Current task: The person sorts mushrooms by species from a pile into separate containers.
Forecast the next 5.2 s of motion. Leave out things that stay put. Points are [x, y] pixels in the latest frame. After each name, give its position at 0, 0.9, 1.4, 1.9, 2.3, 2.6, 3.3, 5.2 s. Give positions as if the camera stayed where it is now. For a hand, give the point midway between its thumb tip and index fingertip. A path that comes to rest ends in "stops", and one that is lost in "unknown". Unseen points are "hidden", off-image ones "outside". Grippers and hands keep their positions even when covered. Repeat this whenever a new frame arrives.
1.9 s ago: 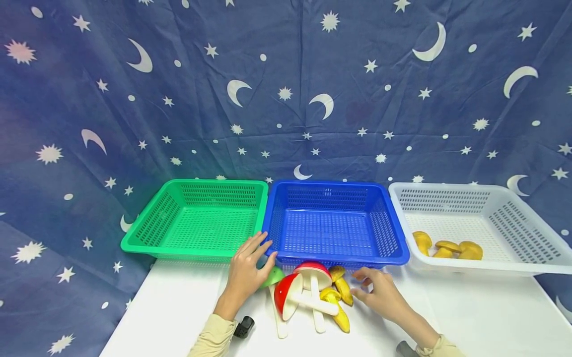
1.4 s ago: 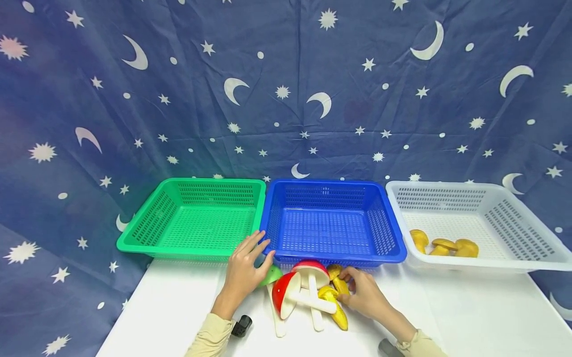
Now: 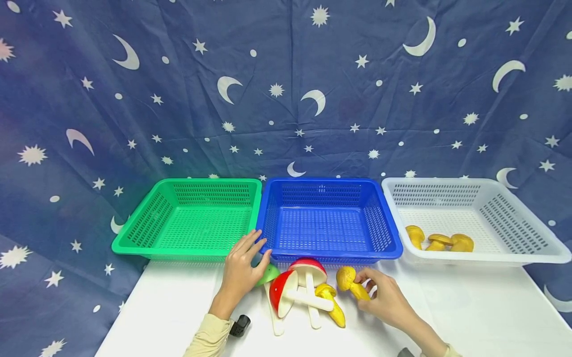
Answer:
yellow mushroom with a round cap: [351, 283] [374, 277] [391, 261] [404, 241] [411, 226] [413, 213] [412, 200] [409, 220]
right hand: [357, 294] [380, 288] [397, 271] [411, 252] [417, 237] [418, 226] [416, 210] [408, 214]

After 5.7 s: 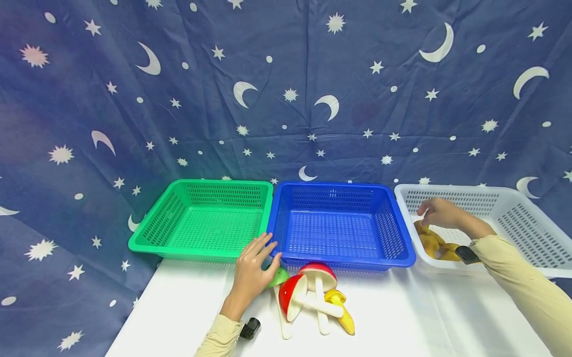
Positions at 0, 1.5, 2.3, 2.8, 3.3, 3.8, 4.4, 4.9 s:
yellow mushroom with a small cap: [341, 310] [341, 310] [341, 310] [341, 310] [341, 307] [352, 300] [375, 283] [390, 272]
right hand: [419, 221] [407, 259] [364, 299] [347, 308] [340, 314] [354, 308] [378, 293] [395, 283]

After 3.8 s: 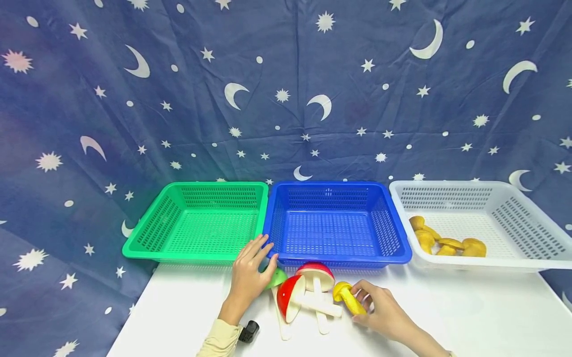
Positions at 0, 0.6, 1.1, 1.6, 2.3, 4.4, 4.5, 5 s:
yellow mushroom with a small cap: [349, 298] [371, 281] [385, 270] [409, 246] [429, 212] hidden [445, 228] [445, 228]
right hand: [351, 306] [375, 291] [391, 281] [414, 256] [432, 221] unknown

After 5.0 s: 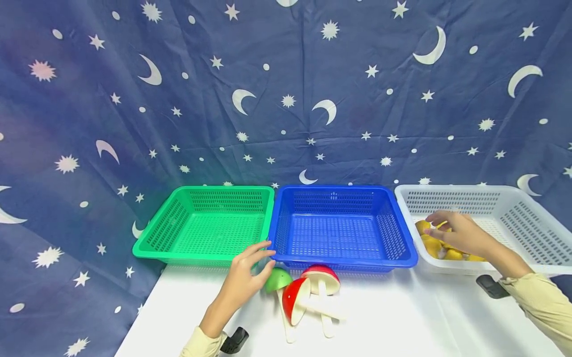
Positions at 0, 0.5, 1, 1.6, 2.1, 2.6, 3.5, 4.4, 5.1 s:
green-capped mushroom with a white stem: [278, 286] [278, 286] [278, 286] [281, 284] [274, 282] [267, 280] [258, 265] [247, 239] [244, 218]
left hand: [274, 258] [272, 279] [279, 303] [289, 306] [280, 303] [271, 301] [259, 287] [249, 260] [246, 236]
right hand: [423, 228] [408, 235] [399, 244] stops

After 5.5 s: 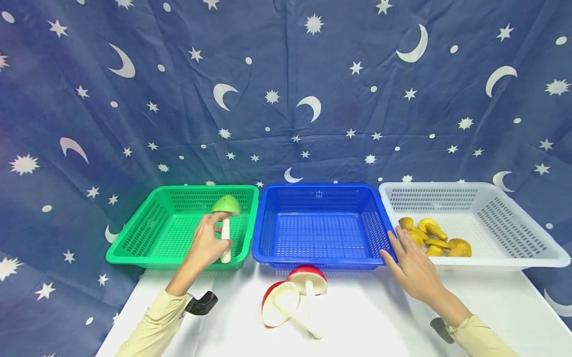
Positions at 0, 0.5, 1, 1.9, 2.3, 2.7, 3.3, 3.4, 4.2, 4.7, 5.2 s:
green-capped mushroom with a white stem: [226, 213] [225, 215] [230, 219] [234, 229] stops
left hand: [228, 229] [226, 225] [229, 227] [232, 236] [233, 234] [235, 230] [243, 246] [244, 250] [259, 285] [272, 290] [273, 290]

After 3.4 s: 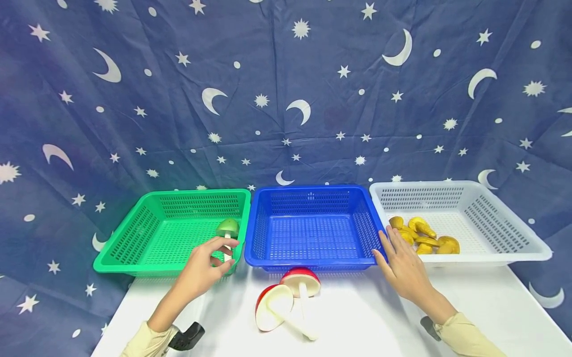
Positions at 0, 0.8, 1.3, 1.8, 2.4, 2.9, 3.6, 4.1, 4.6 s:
red-capped mushroom with a white stem: [278, 310] [278, 310] [278, 310] [278, 310] [276, 324] [272, 319] [270, 292] [271, 273] [272, 255]
left hand: [236, 254] [252, 289] [264, 293] [266, 294] [269, 304] [266, 299] [262, 274] [263, 256] [263, 240]

